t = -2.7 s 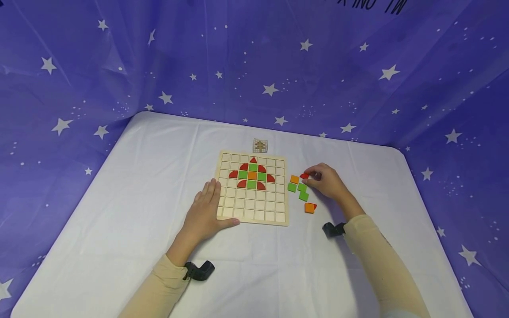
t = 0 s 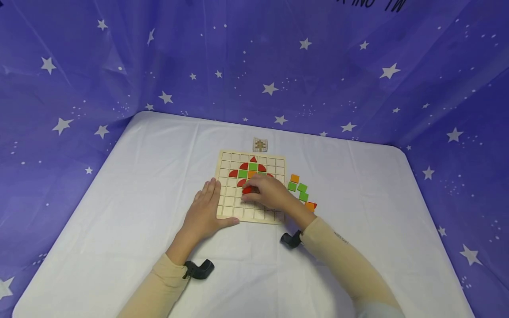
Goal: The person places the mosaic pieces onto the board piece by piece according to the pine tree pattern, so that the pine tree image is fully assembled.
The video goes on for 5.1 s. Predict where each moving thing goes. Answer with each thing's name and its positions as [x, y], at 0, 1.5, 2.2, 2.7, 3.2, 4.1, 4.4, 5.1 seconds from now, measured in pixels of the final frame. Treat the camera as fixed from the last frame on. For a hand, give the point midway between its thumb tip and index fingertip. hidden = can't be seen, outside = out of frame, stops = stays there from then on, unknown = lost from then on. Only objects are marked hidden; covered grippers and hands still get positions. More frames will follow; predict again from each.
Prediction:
red quarter-circle tile: [247, 190] [231, 195] [232, 192] [228, 198] [231, 193] stops
right hand: [241, 195] [225, 195] [226, 194] [224, 202] [226, 192] stops

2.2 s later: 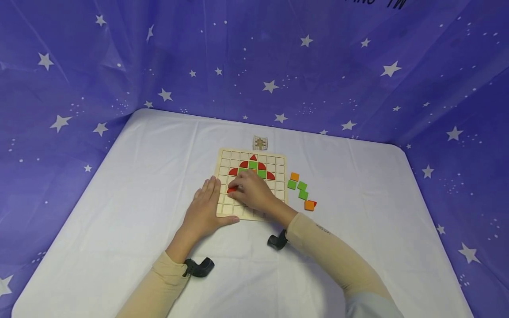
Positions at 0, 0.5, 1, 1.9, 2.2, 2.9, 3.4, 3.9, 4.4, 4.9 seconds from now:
right hand: [226, 192] [224, 200] [226, 191] [226, 193] [227, 195] [226, 191] [226, 191] [227, 191] [245, 184] [284, 183]

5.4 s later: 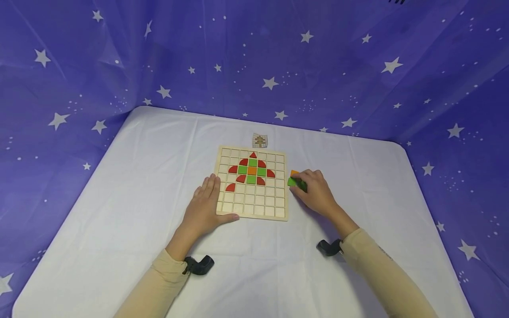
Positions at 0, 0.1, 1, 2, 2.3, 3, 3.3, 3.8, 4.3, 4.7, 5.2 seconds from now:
green square tile: [292, 182] [292, 183] [284, 181] [239, 191] stops
right hand: [290, 184] [290, 183] [281, 183] [234, 194] [235, 194] [235, 191] [236, 191] [251, 181] [290, 172] [291, 177] [282, 177]

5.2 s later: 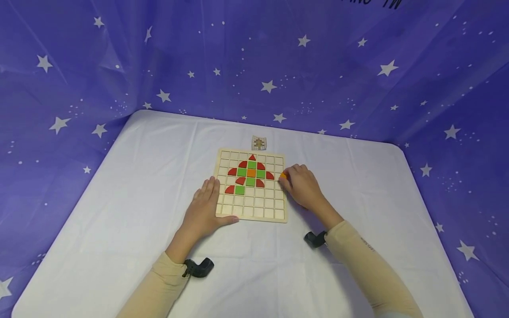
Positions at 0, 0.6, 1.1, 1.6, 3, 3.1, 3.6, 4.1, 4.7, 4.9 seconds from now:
orange square tile: [283, 176] [248, 193] stops
green square tile: [301, 185] [301, 185] [301, 185] [301, 185] hidden hidden [301, 185] [304, 182] [307, 181] [312, 180]
right hand: [281, 179] [245, 197] [244, 197] [245, 196] [266, 186] [275, 184] [301, 183] [304, 182] [311, 181] [315, 180]

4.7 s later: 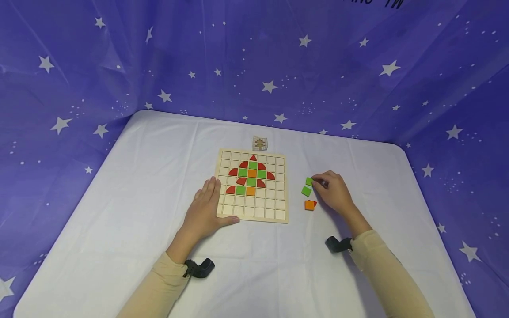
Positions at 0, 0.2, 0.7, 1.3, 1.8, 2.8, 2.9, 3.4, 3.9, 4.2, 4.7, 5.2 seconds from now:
green square tile: [309, 181] [313, 180] [314, 181] [279, 187] [260, 195] stops
orange square tile: [309, 206] [309, 206] [309, 206] [309, 206] [309, 206] [309, 206] [309, 206] [310, 205] [311, 204] [311, 203] [316, 207] [320, 204]
right hand: [312, 181] [316, 180] [315, 182] [279, 189] [259, 198] [259, 195] [259, 195] [269, 185] [295, 186] [308, 195] [312, 209] [314, 205]

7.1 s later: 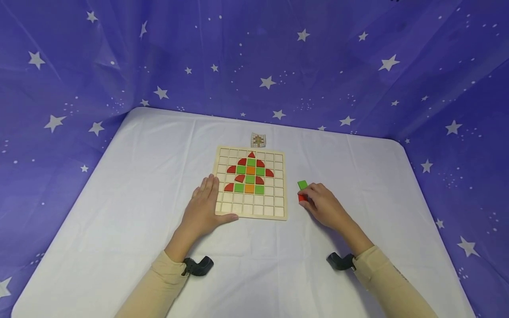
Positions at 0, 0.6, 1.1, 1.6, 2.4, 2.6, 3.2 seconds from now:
red quarter-circle tile: [301, 198] [301, 197] [300, 196] [278, 194] [270, 191] stops
right hand: [299, 200] [297, 200] [296, 199] [273, 197] [264, 194] stops

